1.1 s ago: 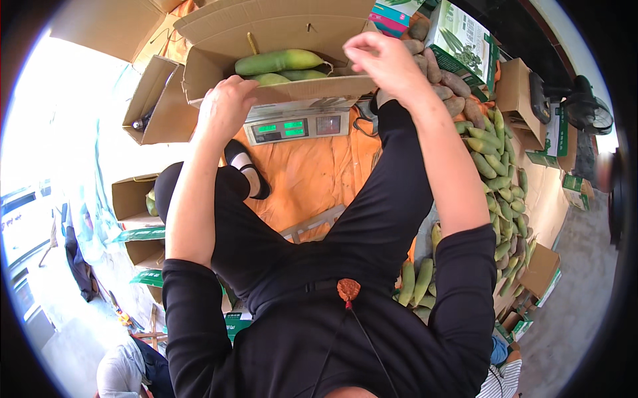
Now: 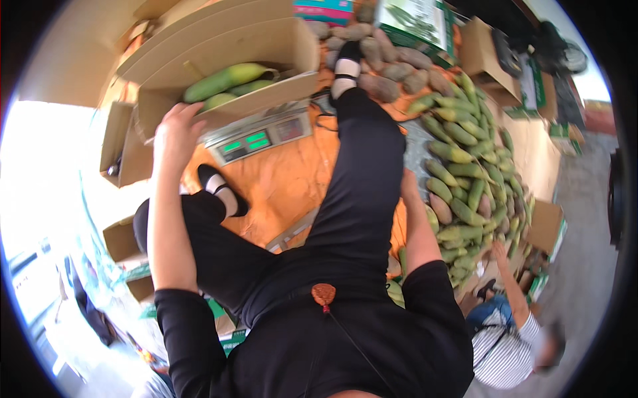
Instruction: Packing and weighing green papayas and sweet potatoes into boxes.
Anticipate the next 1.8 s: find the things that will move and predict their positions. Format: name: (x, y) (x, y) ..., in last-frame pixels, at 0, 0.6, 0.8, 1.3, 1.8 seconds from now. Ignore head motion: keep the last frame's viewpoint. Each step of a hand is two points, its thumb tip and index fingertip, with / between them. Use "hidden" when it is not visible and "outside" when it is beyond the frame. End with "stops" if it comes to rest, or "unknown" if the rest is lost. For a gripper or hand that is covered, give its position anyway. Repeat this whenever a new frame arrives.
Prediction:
left hand: (201, 123)/(199, 105) (189, 133)/(191, 112) (190, 132)/(192, 112) (200, 131)/(196, 116) (207, 132)/(204, 113)
right hand: (392, 169)/(390, 169) (412, 192)/(412, 192) (427, 178)/(426, 176) (424, 169)/(422, 164) (434, 150)/(446, 141)

